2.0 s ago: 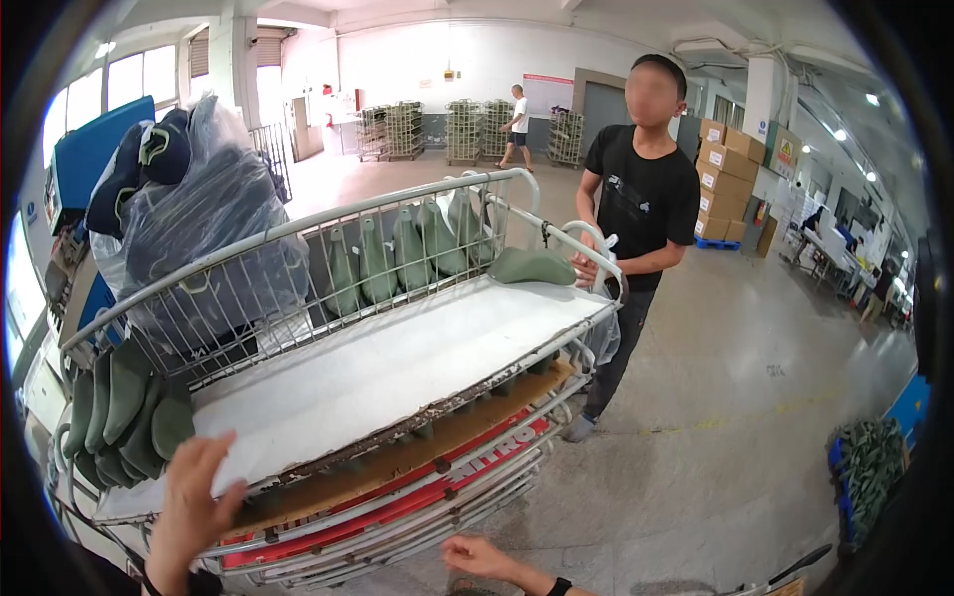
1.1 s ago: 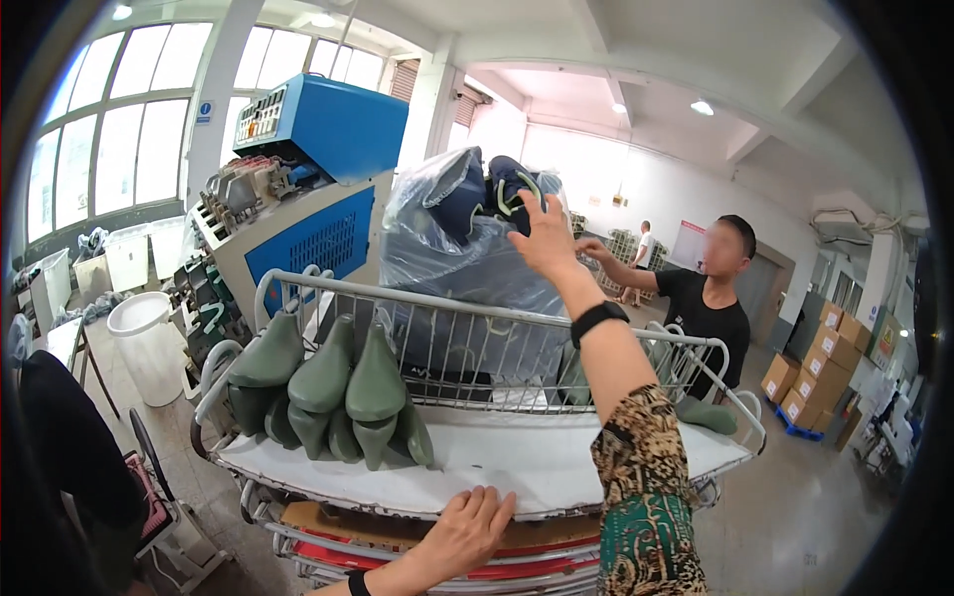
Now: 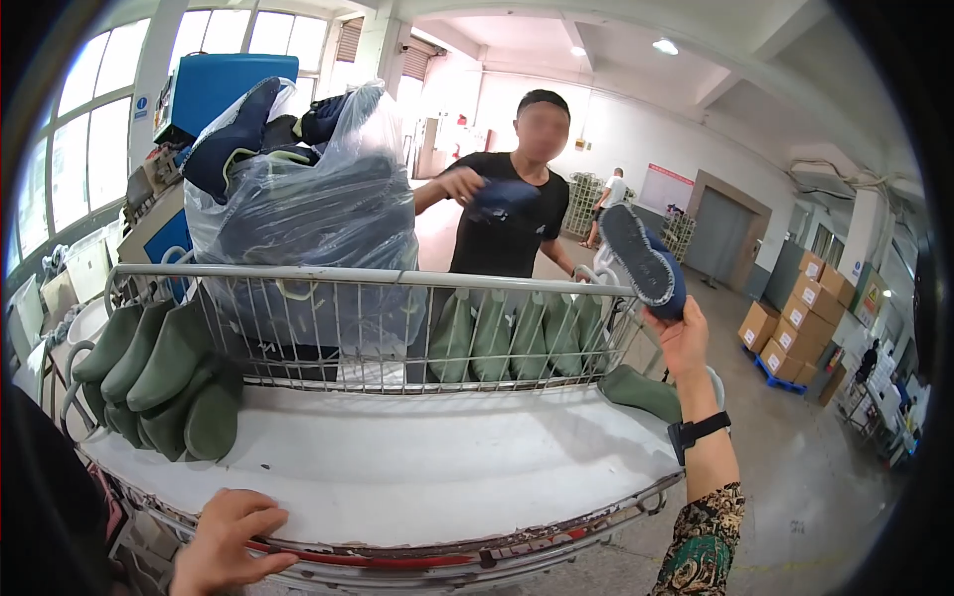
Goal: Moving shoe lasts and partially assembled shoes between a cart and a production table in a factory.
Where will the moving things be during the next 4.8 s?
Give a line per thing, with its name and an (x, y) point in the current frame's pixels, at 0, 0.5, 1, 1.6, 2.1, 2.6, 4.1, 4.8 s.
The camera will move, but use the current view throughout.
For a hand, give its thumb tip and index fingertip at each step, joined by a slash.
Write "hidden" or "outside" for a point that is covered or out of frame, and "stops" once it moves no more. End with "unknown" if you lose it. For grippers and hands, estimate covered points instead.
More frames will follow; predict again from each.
navy shoe upper with lime lining: (644, 261) (652, 264) (683, 274) (673, 284) (675, 282) (676, 285) (713, 292) (697, 280)
left hand: (293, 558)/(287, 518) (631, 321)/(651, 269) (666, 334)/(660, 291) (649, 332)/(643, 298) (649, 328)/(647, 294) (650, 331)/(650, 298) (651, 321)/(655, 304) (672, 322)/(671, 294)
right hand: (689, 295)/(669, 289) (692, 298)/(674, 291) (707, 302)/(694, 303) (689, 308)/(675, 316) (693, 308)/(677, 315) (694, 310)/(678, 315) (707, 314)/(700, 313) (718, 305)/(707, 302)

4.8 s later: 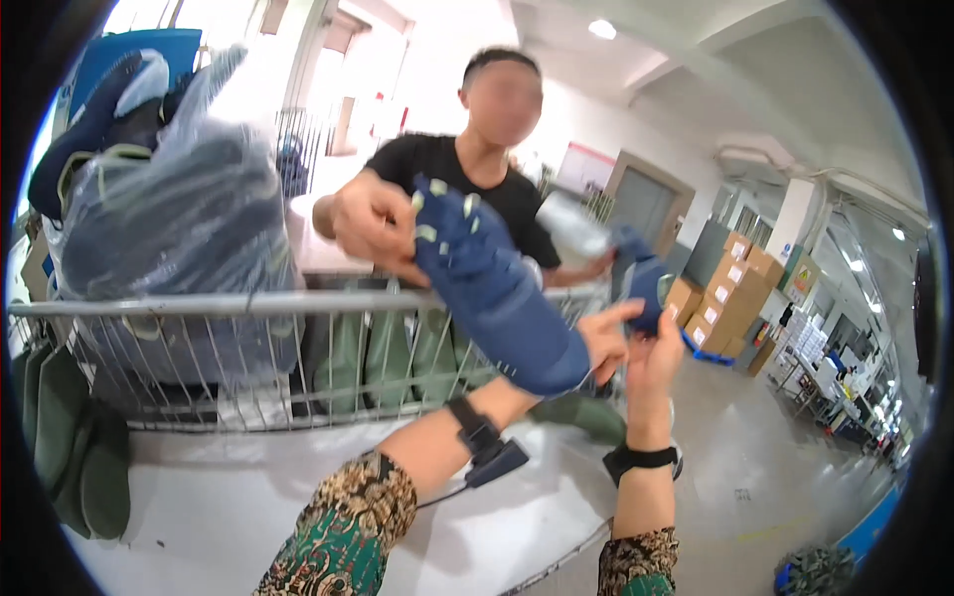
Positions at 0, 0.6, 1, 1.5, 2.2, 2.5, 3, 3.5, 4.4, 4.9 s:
navy shoe upper with lime lining: (641, 280) (653, 292) (622, 264) (318, 30) (142, 110) (142, 110) (142, 110) (142, 110) hidden hidden
green shoe last: (54, 417) (54, 417) (54, 417) (54, 417) (54, 417) (54, 417) (53, 418) hidden outside hidden
green shoe last: (581, 413) (581, 413) (581, 413) (581, 413) (581, 413) (581, 413) (581, 413) (581, 413) (568, 420) (530, 474)
left hand: (614, 338)/(610, 299) (610, 353)/(628, 310) outside outside outside outside unknown
right hand: (668, 311)/(654, 307) (693, 325)/(672, 320) (641, 330)/(635, 337) (323, 99)/(356, 84) (153, 122)/(185, 83) (116, 522)/(120, 490) unknown

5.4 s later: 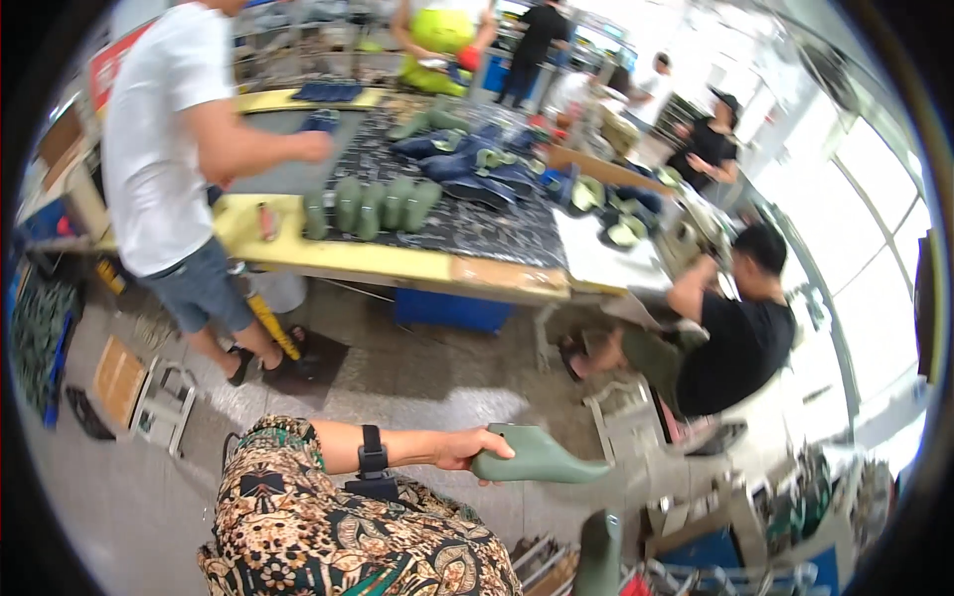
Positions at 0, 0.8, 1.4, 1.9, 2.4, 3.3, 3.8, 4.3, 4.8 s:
green shoe last: (537, 457) (444, 233) (438, 213) hidden hidden hidden hidden hidden hidden
green shoe last: (599, 554) (571, 314) (479, 183) hidden hidden hidden hidden hidden hidden
left hand: (510, 452)/(518, 463) (440, 242)/(432, 240) (378, 378)/(373, 380) (408, 379)/(408, 385) (441, 459)/(430, 462) outside unknown
right hand: outside/(602, 591) (604, 329)/(592, 334) (510, 193)/(501, 198) (389, 131)/(374, 141) (322, 340)/(321, 364) outside unknown

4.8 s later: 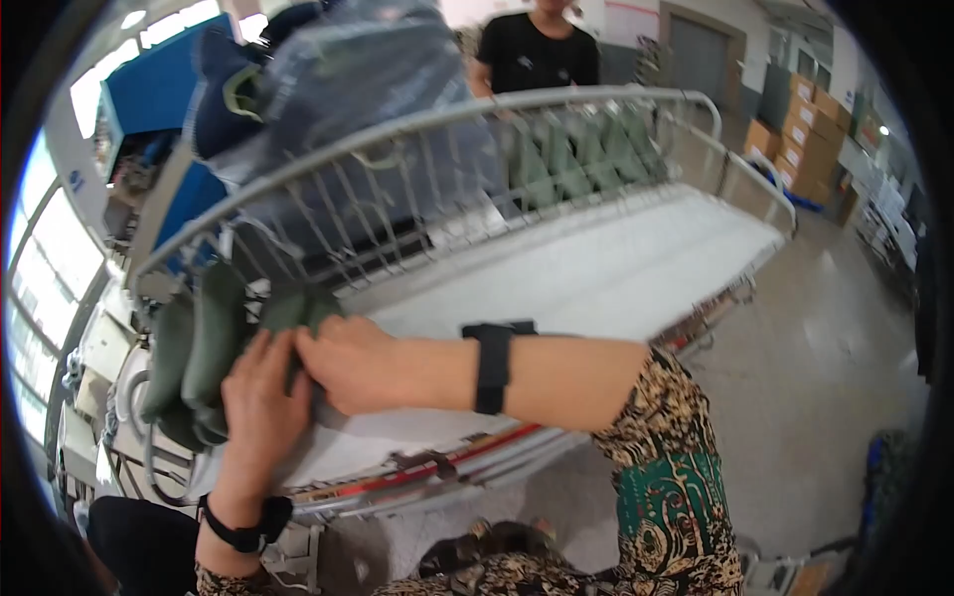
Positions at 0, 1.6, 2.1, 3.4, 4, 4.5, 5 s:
navy shoe upper with lime lining: (227, 92) (227, 92) (227, 92) (227, 92) (227, 92) (227, 92) (404, 257)
green shoe last: (320, 310) (321, 315) (320, 315) (342, 342) (397, 332) (397, 298) (397, 298)
green shoe last: (283, 316) (282, 321) (277, 329) (282, 349) (300, 357) (315, 345) (299, 361)
left hand: (298, 377)/(290, 334) (298, 384)/(281, 339) (302, 385)/(288, 342) (300, 394)/(285, 355) (312, 384)/(287, 357) (323, 377)/(306, 349) (294, 378)/(275, 358)
right hand: (333, 381)/(315, 339) (333, 400)/(309, 334) (330, 385)/(309, 319) (380, 364)/(363, 331) (462, 348)/(443, 297) (475, 258)/(451, 201) (478, 266)/(467, 246)

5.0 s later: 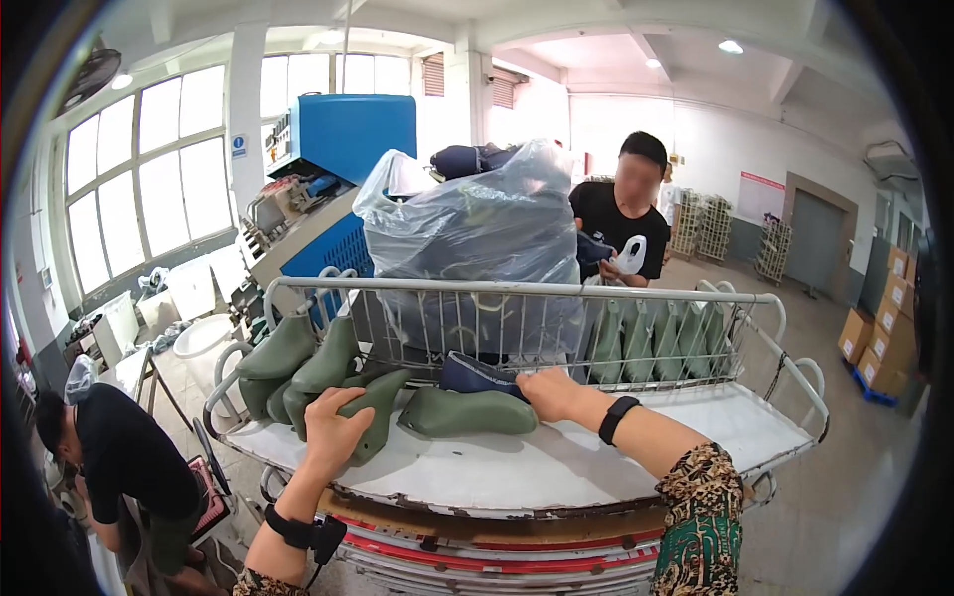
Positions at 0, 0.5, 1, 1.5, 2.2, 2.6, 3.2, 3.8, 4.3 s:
navy shoe upper with lime lining: (483, 377) (537, 184) (417, 171) (429, 162) (638, 414) (729, 383) (741, 375) (710, 199) (504, 119)
navy shoe upper with lime lining: hidden hidden hidden hidden (455, 161) (455, 161) (455, 161) (483, 159) (456, 161)
green shoe last: (376, 405) (376, 397) (373, 391) (372, 401) (387, 404) (395, 406) stops
left hand: (367, 413)/(360, 394) (372, 420)/(365, 396) (375, 420)/(368, 398) (372, 411)/(361, 391) (606, 393)/(606, 362) (670, 401)/(679, 363) (696, 387)/(703, 366) (472, 163)/(468, 156) (450, 150)/(446, 155)
right hand: (534, 405)/(532, 388) (556, 228)/(565, 194) (407, 172)/(417, 167) (443, 173)/(454, 163) (693, 476)/(679, 468) (760, 429)/(751, 428) (773, 423)/(764, 418) (765, 275)/(771, 239) (534, 120)/(538, 120)

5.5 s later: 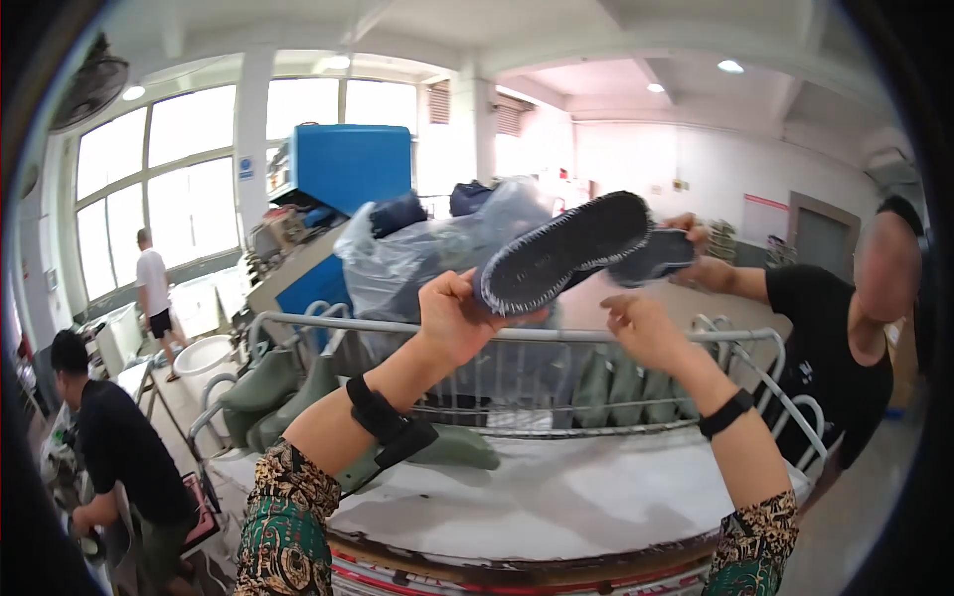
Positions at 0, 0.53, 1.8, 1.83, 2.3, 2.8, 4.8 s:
navy shoe upper with lime lining: (563, 253) (633, 281) (633, 387) stops
left hand: (464, 288)/(518, 265) (609, 306)/(636, 288) (593, 475)/(614, 463) (584, 479)/(607, 469) (448, 558)/(479, 526) (424, 543)/(442, 518) unknown
right hand: (606, 311)/(598, 288) (659, 356)/(664, 307) (670, 523)/(676, 511) (671, 522)/(675, 517) (676, 522)/(680, 524) (677, 522)/(680, 526) (682, 540)/(679, 538)

